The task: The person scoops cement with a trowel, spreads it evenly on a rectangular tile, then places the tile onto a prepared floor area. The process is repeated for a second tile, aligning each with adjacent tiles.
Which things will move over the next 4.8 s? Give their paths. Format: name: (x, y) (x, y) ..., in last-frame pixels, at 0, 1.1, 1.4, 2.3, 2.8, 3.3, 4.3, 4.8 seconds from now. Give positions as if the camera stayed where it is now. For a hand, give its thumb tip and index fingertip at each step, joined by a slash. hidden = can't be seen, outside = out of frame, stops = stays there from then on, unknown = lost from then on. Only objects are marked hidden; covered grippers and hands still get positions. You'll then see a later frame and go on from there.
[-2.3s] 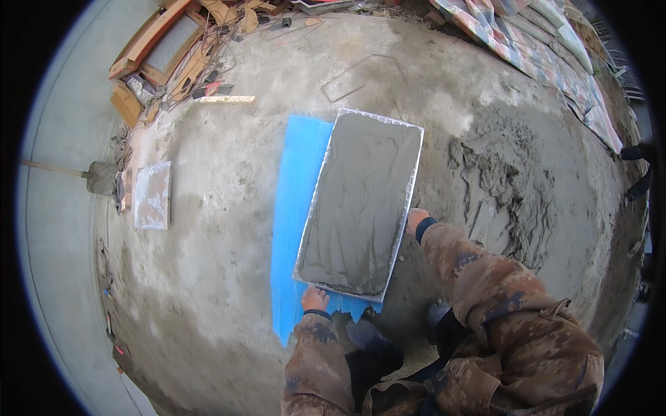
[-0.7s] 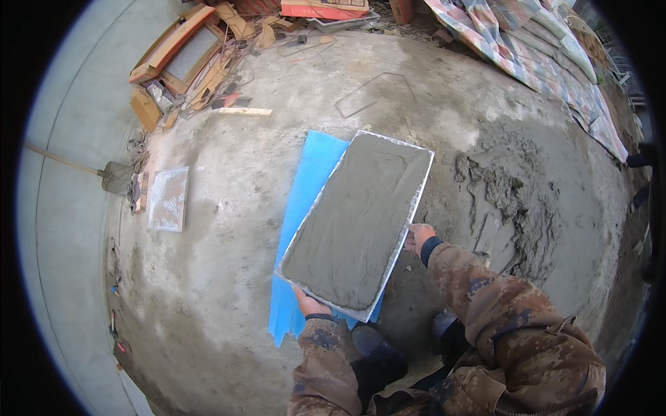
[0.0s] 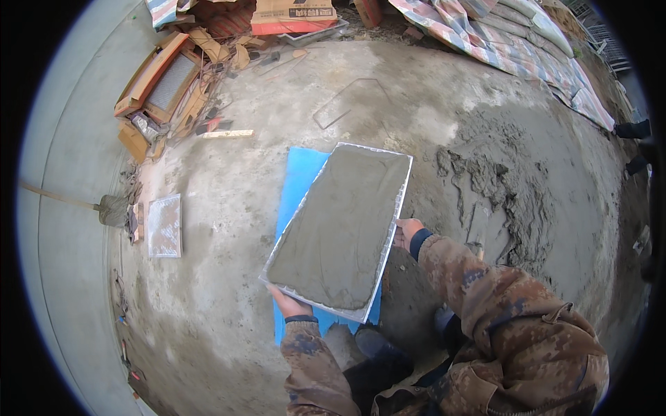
rectangular gray tile with cement backing: (341, 228) (336, 218) (338, 210) (365, 284) (354, 278) (345, 271) (346, 281) (350, 327)
left hand: (267, 283)/(281, 264) (255, 258)/(271, 243) (245, 251)/(262, 236) (269, 359)/(291, 327) (252, 368)/(255, 349) (250, 347)/(247, 338) (241, 348)/(251, 330) (230, 396)/(241, 378)
right hand: (396, 220)/(388, 223) (395, 192)/(391, 197) (401, 175)/(400, 184) (433, 224)/(428, 239) (420, 216)/(413, 231) (407, 193)/(397, 196) (418, 159)/(407, 158) (446, 161)/(435, 151)

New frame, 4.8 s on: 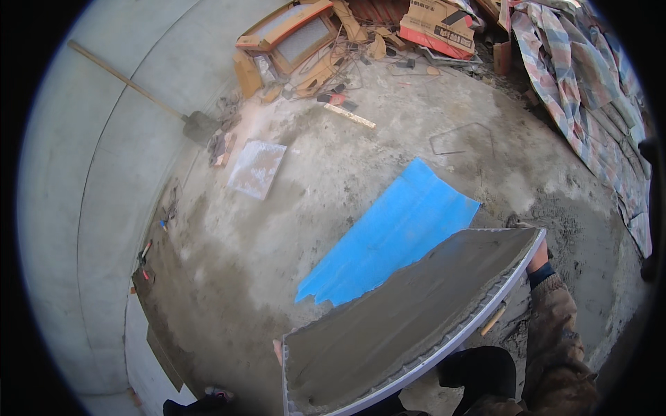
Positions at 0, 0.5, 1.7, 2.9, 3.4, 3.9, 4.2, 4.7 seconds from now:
rectangular gray tile with cement backing: (414, 320) (431, 408) hidden (75, 321) (70, 302) (76, 310) (82, 314) (89, 322)
left hand: (276, 339)/(293, 328) (251, 410)/(270, 398) outside (102, 393)/(104, 384) (99, 383)/(102, 375) (110, 392)/(113, 384) (110, 386)/(114, 378) (116, 378)/(118, 370)
right hand: (521, 238)/(517, 227) (544, 310)/(545, 288) (94, 356)/(73, 314) (68, 247)/(67, 236) (65, 245)/(64, 239) (65, 261)/(64, 258) (72, 269)/(72, 266) (75, 286)/(74, 283)

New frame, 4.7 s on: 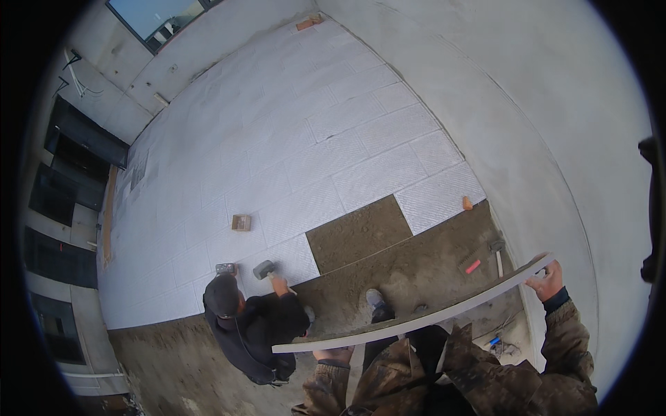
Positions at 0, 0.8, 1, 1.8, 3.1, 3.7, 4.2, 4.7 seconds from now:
rectangular gray tile with cement backing: (429, 318) (395, 255) (395, 245) (380, 236) (369, 239) (371, 238) (374, 239) (367, 232)
left hand: (314, 333)/(332, 324) (317, 295)/(330, 288) (324, 292)/(334, 286) (334, 280)/(340, 276) (326, 284)/(333, 284) (324, 285)/(329, 285) (323, 285)/(330, 284) (328, 277)/(332, 278)
right hand: (523, 283)/(534, 267) (468, 192)/(478, 189) (463, 174)/(468, 180) (439, 177)/(444, 184) (418, 186)/(422, 196) (414, 191)/(419, 203) (410, 192)/(417, 204) (413, 192)/(417, 198)

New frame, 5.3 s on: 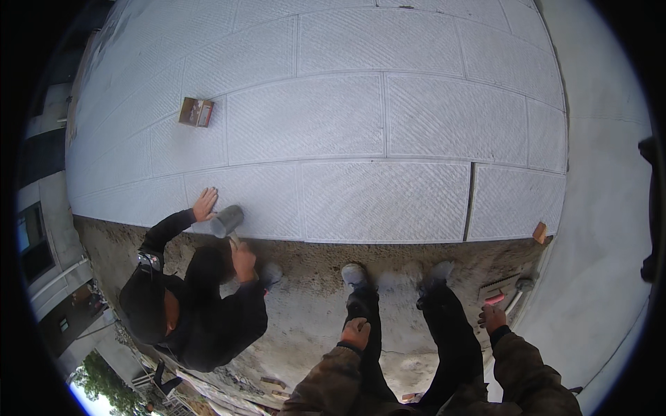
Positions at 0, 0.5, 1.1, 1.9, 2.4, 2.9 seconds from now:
left hand: (368, 321)/(365, 316) (352, 360)/(353, 357) (379, 348)/(374, 338) (353, 233)/(335, 215) (349, 232)/(330, 215) (360, 280)/(348, 266)
right hand: (486, 304)/(481, 308) (510, 319)/(505, 327) (476, 251)/(482, 238) (470, 200)/(478, 197) (477, 204)/(480, 206) (485, 262)/(490, 256)

